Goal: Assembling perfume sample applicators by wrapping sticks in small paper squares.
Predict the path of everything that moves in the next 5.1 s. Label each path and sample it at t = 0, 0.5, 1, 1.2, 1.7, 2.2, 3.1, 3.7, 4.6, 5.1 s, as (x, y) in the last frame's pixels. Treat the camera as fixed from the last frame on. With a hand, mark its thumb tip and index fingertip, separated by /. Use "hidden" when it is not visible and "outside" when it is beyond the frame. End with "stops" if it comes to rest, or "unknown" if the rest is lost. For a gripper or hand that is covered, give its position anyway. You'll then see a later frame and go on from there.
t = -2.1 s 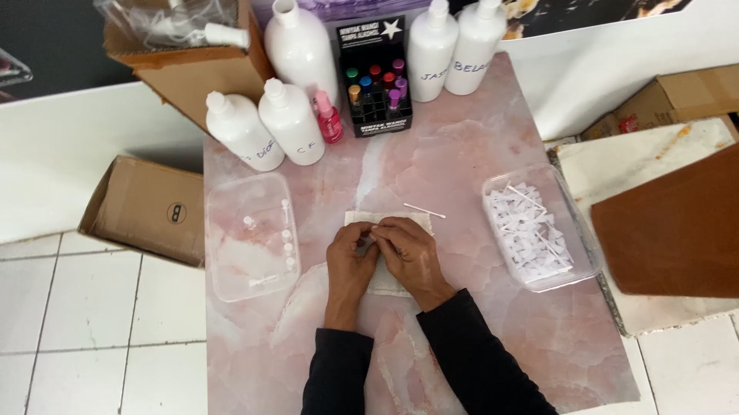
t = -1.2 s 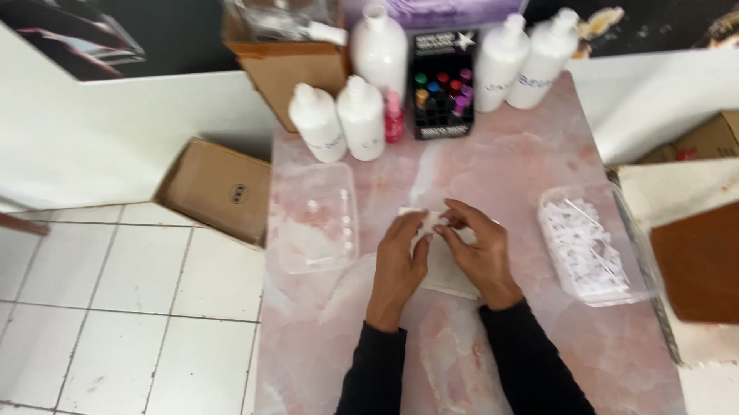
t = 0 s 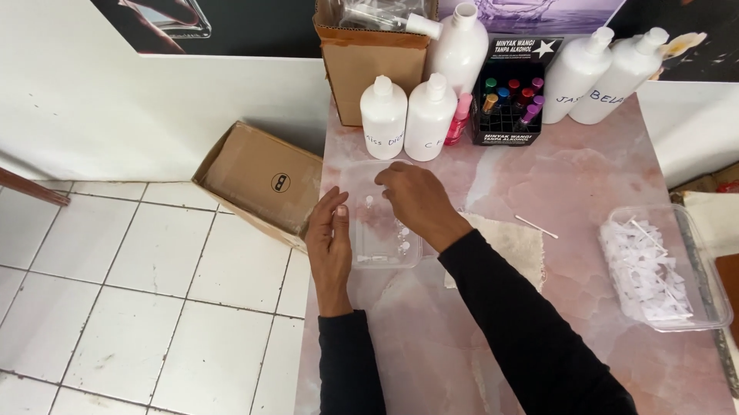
left hand: (341, 207)/(347, 194) (336, 204)/(347, 193) (365, 214)/(371, 205) (384, 222)/(392, 215) (370, 219)/(377, 211) (365, 219)/(375, 209) (353, 217)/(366, 206) (346, 216)/(356, 201) (347, 219)/(359, 204) (363, 225)/(375, 211)
right hand: (389, 192)/(379, 185) (377, 196)/(369, 190) (397, 208)/(391, 202) (403, 213)/(402, 215) (390, 203)/(390, 210) (401, 206)/(398, 208) (389, 220)/(392, 229) (369, 206)/(375, 210) (399, 224)/(405, 234) (401, 191)/(404, 200)

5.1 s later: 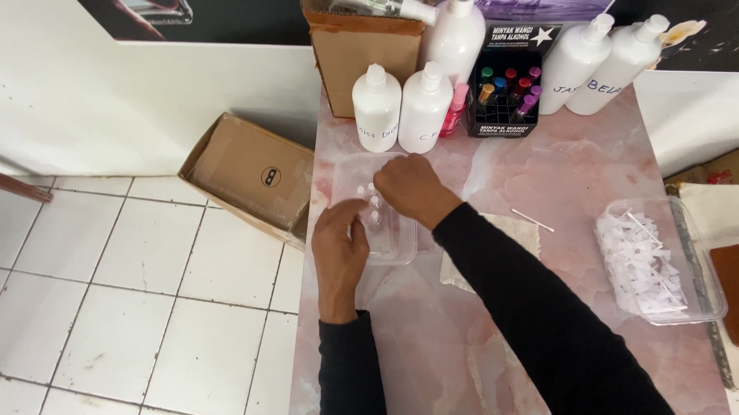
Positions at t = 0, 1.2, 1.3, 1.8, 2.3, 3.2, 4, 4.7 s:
left hand: (355, 219)/(368, 205) (357, 221)/(371, 203) (351, 219)/(367, 203) (348, 216)/(365, 202) (356, 213)/(370, 200) outside outside outside
right hand: (394, 184)/(397, 193) (397, 182)/(399, 188) (395, 182)/(397, 186) (381, 215)/(381, 213) (386, 208)/(390, 198) outside outside outside

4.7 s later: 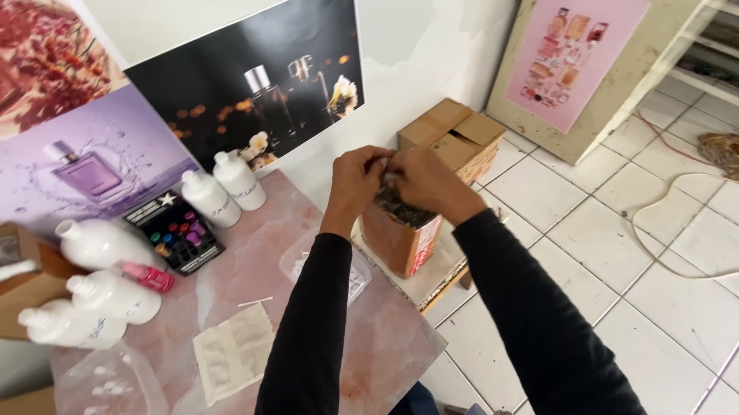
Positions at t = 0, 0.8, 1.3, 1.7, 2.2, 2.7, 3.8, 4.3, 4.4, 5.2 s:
cream cloth square: (234, 353) (234, 353) (234, 353) (234, 353) (234, 353) (238, 356) (229, 362) (231, 350) (234, 349) (219, 352)
small clear glass vial: (387, 171) (247, 263) (222, 345) (216, 345) (210, 357) (201, 364) (224, 360) (205, 367) (208, 359) (217, 355)
left hand: (382, 159)/(392, 154) (250, 264)/(238, 252) (225, 346)/(212, 336) (222, 350)/(210, 341) (219, 358)/(205, 351) (208, 362)/(195, 353) (232, 357)/(223, 353) (209, 361)/(201, 357) (211, 356)/(204, 351) (225, 349)/(215, 342)
right hand: (392, 181)/(387, 175) (249, 273)/(241, 254) (229, 348)/(214, 340) (233, 332)/(219, 333) (243, 326)/(245, 311) (251, 320)/(253, 314) (233, 337)/(228, 342) (255, 315)/(256, 311) (261, 311)/(253, 311) (242, 339)/(232, 342)

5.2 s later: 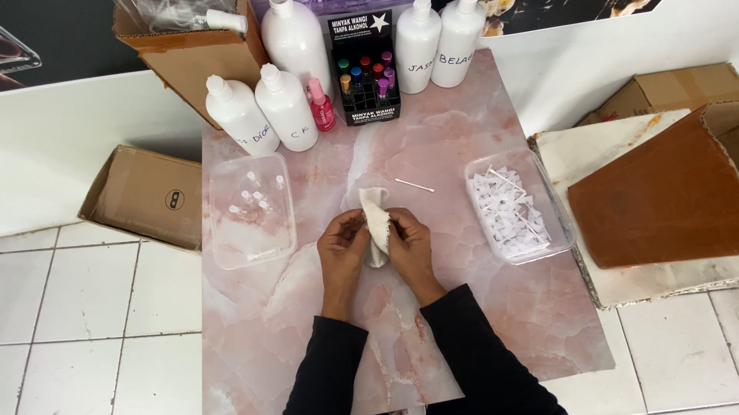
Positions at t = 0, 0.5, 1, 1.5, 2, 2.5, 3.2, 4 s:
right hand: (385, 220)/(375, 218) (389, 220)/(381, 215) (412, 211)/(383, 216) (375, 219)/(372, 216) (371, 223)/(369, 216) (373, 222)/(372, 213) (371, 222)/(367, 217) (368, 233)/(365, 223)

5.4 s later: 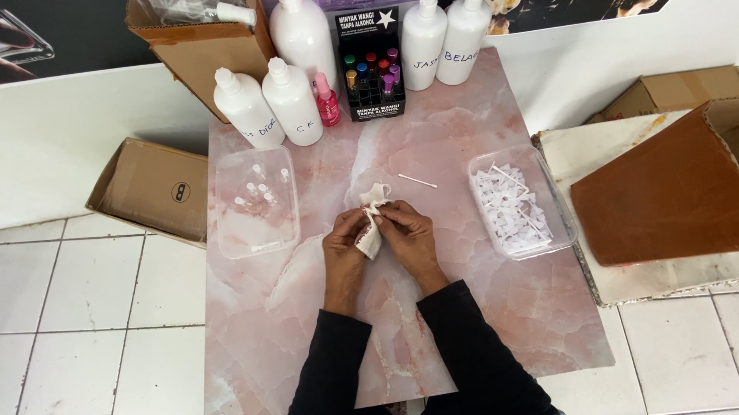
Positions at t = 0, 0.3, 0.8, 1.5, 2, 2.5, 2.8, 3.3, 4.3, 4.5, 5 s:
cream cloth square: (371, 221) (370, 223) (369, 226) (372, 227) (371, 231) (377, 226) (376, 229) (365, 222) (380, 237) stops
left hand: (378, 226)/(368, 206) (377, 225)/(368, 206) (377, 228)/(364, 211) (369, 224)/(370, 213) (374, 228)/(368, 216) (385, 243)/(375, 222) (384, 236)/(365, 208) (365, 225)/(354, 215) (365, 220)/(368, 217) (365, 222)/(366, 216) (358, 217)/(363, 219)
right hand: (371, 216)/(370, 209) (373, 214)/(373, 206) (371, 220)/(369, 211) (374, 217)/(372, 212) (377, 215)/(376, 218) (380, 210)/(384, 205) (379, 214)/(381, 211) (370, 228)/(366, 212) (370, 222)/(367, 211) (370, 221)/(368, 208) (387, 216)/(381, 206)

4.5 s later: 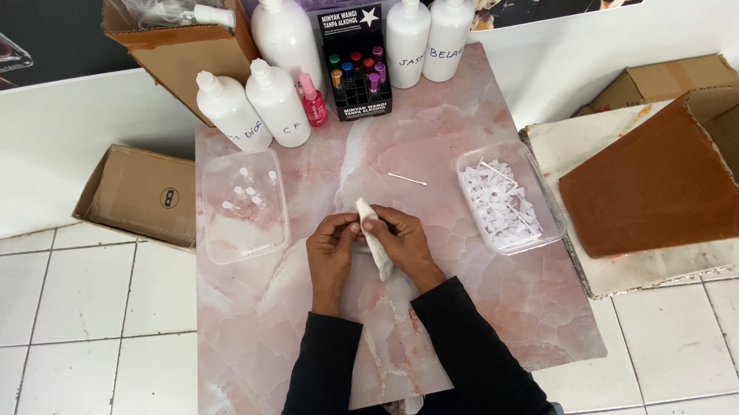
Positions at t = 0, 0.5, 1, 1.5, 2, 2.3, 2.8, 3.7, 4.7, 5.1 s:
right hand: (362, 222)/(359, 209) (379, 216)/(373, 206) (360, 228)/(356, 219) (364, 231)/(366, 208) (362, 233)/(353, 223) (363, 228)/(359, 218) (359, 234)/(349, 222) (364, 235)/(356, 220) (364, 233)/(364, 215) (364, 235)/(364, 217)

